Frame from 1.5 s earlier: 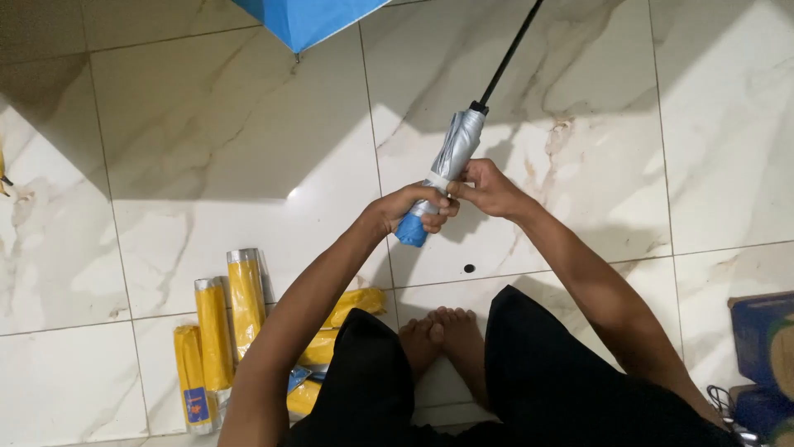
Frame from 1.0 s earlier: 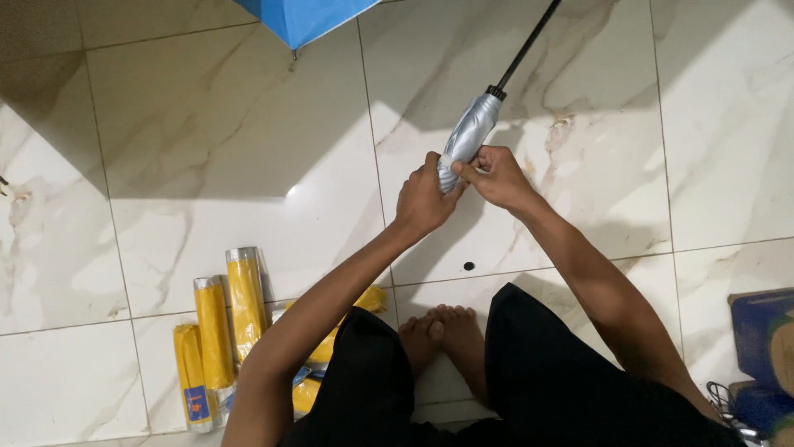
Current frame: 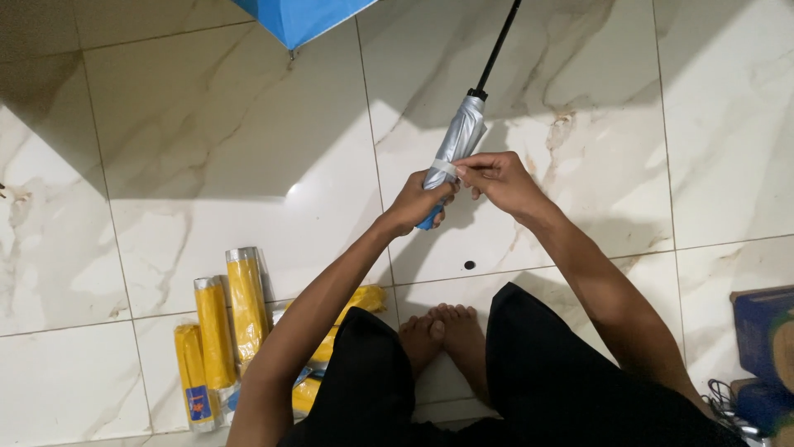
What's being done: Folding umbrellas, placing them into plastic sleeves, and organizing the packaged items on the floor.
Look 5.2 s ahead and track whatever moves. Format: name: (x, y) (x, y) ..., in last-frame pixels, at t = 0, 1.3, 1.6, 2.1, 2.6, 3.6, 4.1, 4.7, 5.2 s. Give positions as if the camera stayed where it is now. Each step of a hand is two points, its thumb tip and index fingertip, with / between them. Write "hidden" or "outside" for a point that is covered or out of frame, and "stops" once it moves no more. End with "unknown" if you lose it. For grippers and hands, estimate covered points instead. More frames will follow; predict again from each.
blue and silver folding umbrella: (452, 155) (457, 160) (459, 155) (457, 153) (458, 152) (453, 159) (456, 164) (407, 151) (415, 172)
left hand: (456, 189)/(453, 188) (455, 196)/(444, 176) (454, 193)/(441, 172) (459, 188)/(452, 166) (458, 188)/(457, 180) (448, 169)/(454, 189) (445, 160)/(473, 193) (418, 152)/(426, 165) (429, 176)/(430, 184)
right hand: (458, 170)/(452, 166) (457, 168)/(461, 164) (471, 159)/(475, 152) (475, 162)/(479, 156) (463, 170)/(462, 170) (449, 169)/(456, 149) (454, 165)/(448, 163) (460, 234)/(458, 219) (463, 267)/(464, 261)

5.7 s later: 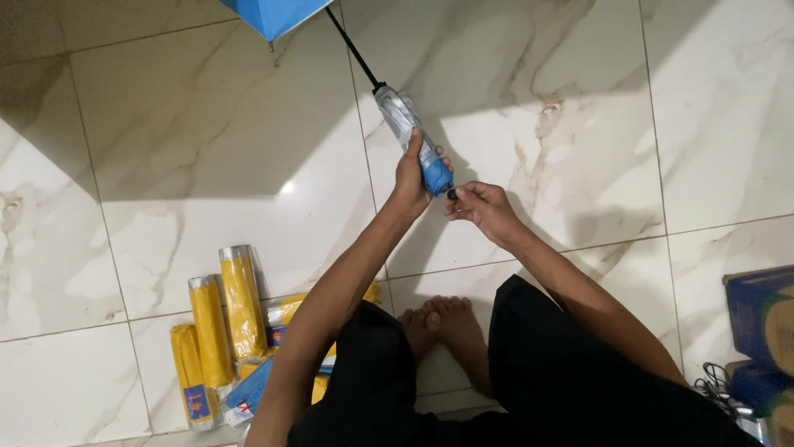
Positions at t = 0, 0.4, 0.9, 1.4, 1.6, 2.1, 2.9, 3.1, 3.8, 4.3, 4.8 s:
blue and silver folding umbrella: (408, 132) (399, 118) (397, 121) (395, 123) (395, 124) (391, 126) (389, 132) (390, 137) (398, 134) (390, 134) (387, 131)
small black umbrella tip cap: (452, 194) (456, 176) (454, 169) (447, 164) (445, 166) (438, 171) (441, 166) (446, 168) (456, 167) (456, 165) (460, 173)
left hand: (415, 126)/(431, 144) (398, 108)/(431, 125) (391, 109)/(427, 125) (394, 110)/(430, 128) (394, 112)/(430, 130) (390, 118)/(423, 136) (395, 121)/(425, 135) (394, 124)/(424, 138) (407, 124)/(432, 135) (398, 122)/(418, 133) (398, 124)/(424, 133)
right hand: (458, 191)/(452, 195) (465, 173)/(460, 180) (457, 172)/(456, 160) (449, 168)/(450, 158) (448, 171)/(456, 141) (439, 174)/(436, 154) (443, 170)/(450, 165) (445, 168)/(451, 169) (455, 176)/(472, 183) (456, 175)/(469, 186) (470, 161)/(463, 196)

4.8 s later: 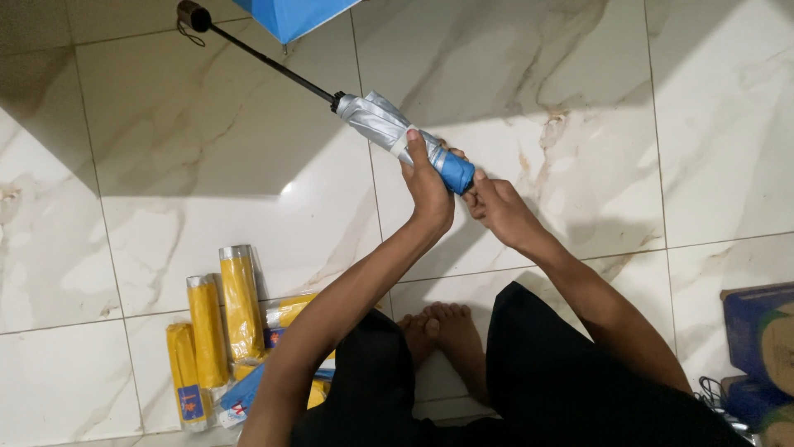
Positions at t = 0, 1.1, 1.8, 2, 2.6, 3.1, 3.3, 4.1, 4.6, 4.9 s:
blue and silver folding umbrella: (397, 137) (394, 135) (418, 136) (421, 135) (410, 170) (411, 157) (419, 167) (465, 173) (449, 181) (444, 184)
small black umbrella tip cap: (471, 183) (466, 183) (464, 189) (457, 194) (432, 232) hidden hidden hidden hidden hidden
left hand: (409, 130)/(433, 140) (407, 127)/(426, 139) (420, 122)/(448, 138) (421, 126)/(441, 136) (415, 127)/(413, 138) (419, 107)/(415, 123) (428, 123)/(426, 138) (483, 182)/(468, 168) (463, 188)/(451, 177) (450, 176)/(440, 176)
right hand: (479, 169)/(470, 205) (464, 189)/(479, 189) (449, 199)/(452, 142) (444, 198)/(447, 148) (426, 240)/(419, 201) (429, 231)/(424, 197) (429, 255)/(437, 208) (437, 151)/(458, 177) (438, 155)/(439, 188) (432, 158)/(440, 192)

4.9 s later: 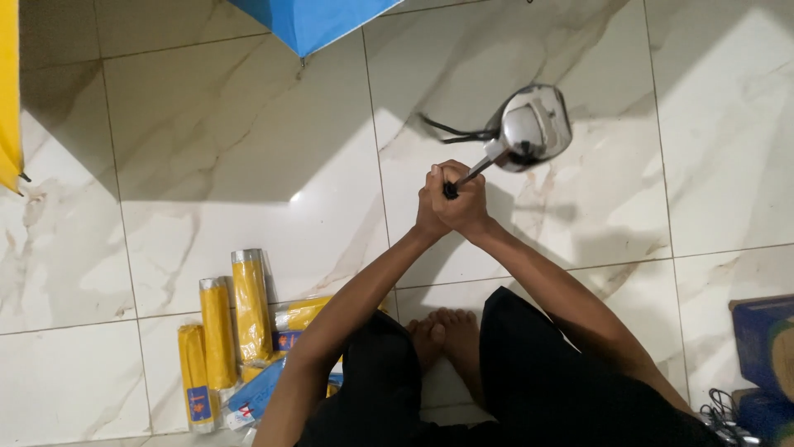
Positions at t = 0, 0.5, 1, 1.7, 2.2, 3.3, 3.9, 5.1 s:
blue and silver folding umbrella: (450, 191) (449, 193) (448, 191) (475, 159) (461, 145) (454, 62) (445, 88) (431, 117)
small black umbrella tip cap: hidden hidden hidden hidden (410, 158) (465, 22) (456, 55) (435, 100)
left hand: (456, 184)/(446, 184) (460, 168)/(465, 187) (475, 186)/(464, 183) (449, 188)/(424, 152) (463, 159)/(417, 132) (503, 61)/(465, 21) (484, 93)/(481, 65) (461, 125)/(446, 104)
right hand: (438, 165)/(446, 199) (436, 167)/(443, 196) (432, 164)/(443, 195) (544, 102)/(529, 132) (515, 97)/(483, 116) (395, 67)/(430, 53) (396, 86)/(430, 80) (403, 121)/(412, 111)

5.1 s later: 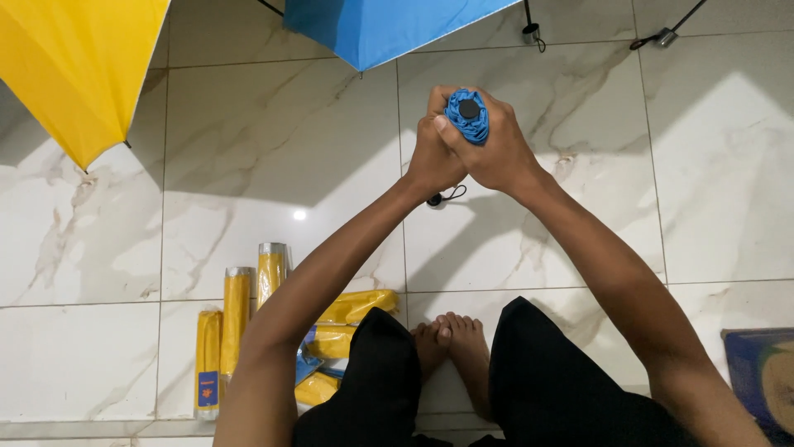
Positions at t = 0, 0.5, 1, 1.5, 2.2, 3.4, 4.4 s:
blue and silver folding umbrella: (464, 123) (460, 136) (460, 150) (456, 168) (449, 179) (422, 175) (406, 164)
small black umbrella tip cap: (469, 109) (463, 125) (462, 142) (458, 161) (449, 175) hidden hidden
left hand: (487, 133)/(477, 115) (483, 148)/(472, 126) (478, 161)/(467, 140) (472, 178)/(461, 157) (462, 189)/(451, 167) (390, 133)/(392, 145) (371, 123)/(369, 133)
right hand: (443, 122)/(449, 117) (439, 137)/(445, 129) (435, 154)/(440, 137) (432, 169)/(438, 155) (430, 187)/(432, 171) (506, 165)/(463, 161) (451, 191)/(460, 173)

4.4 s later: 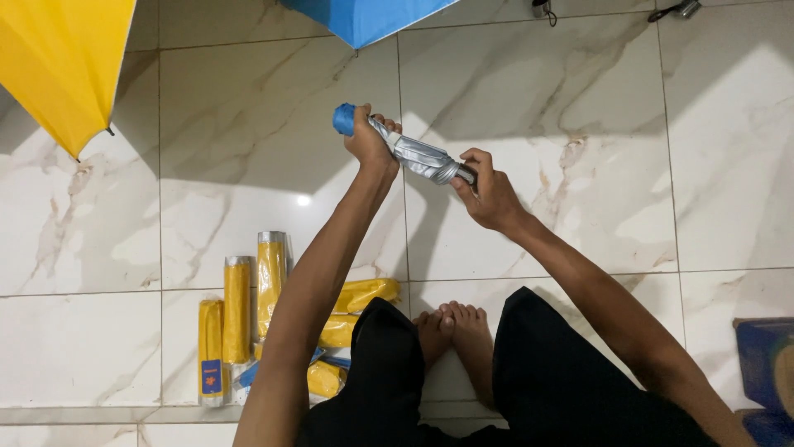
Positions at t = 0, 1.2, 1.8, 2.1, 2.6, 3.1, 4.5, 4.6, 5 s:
blue and silver folding umbrella: (407, 149) (436, 164) (460, 164) (455, 158) (450, 157) (444, 170) stops
left hand: (370, 105)/(368, 116) (430, 122)/(421, 122) (449, 179)/(438, 170) (453, 178)/(450, 163) (420, 157)/(414, 157) (228, 265)/(220, 252) (279, 434)/(243, 433) (271, 439)/(239, 435) (254, 435)/(233, 431)
right hand: (454, 178)/(464, 158) (448, 158)/(441, 156) (437, 187)/(453, 180) (450, 189)/(465, 165) (423, 170)/(446, 132) (275, 222)/(269, 198) (247, 424)/(225, 437) (237, 415)/(217, 428) (275, 431)/(232, 434)

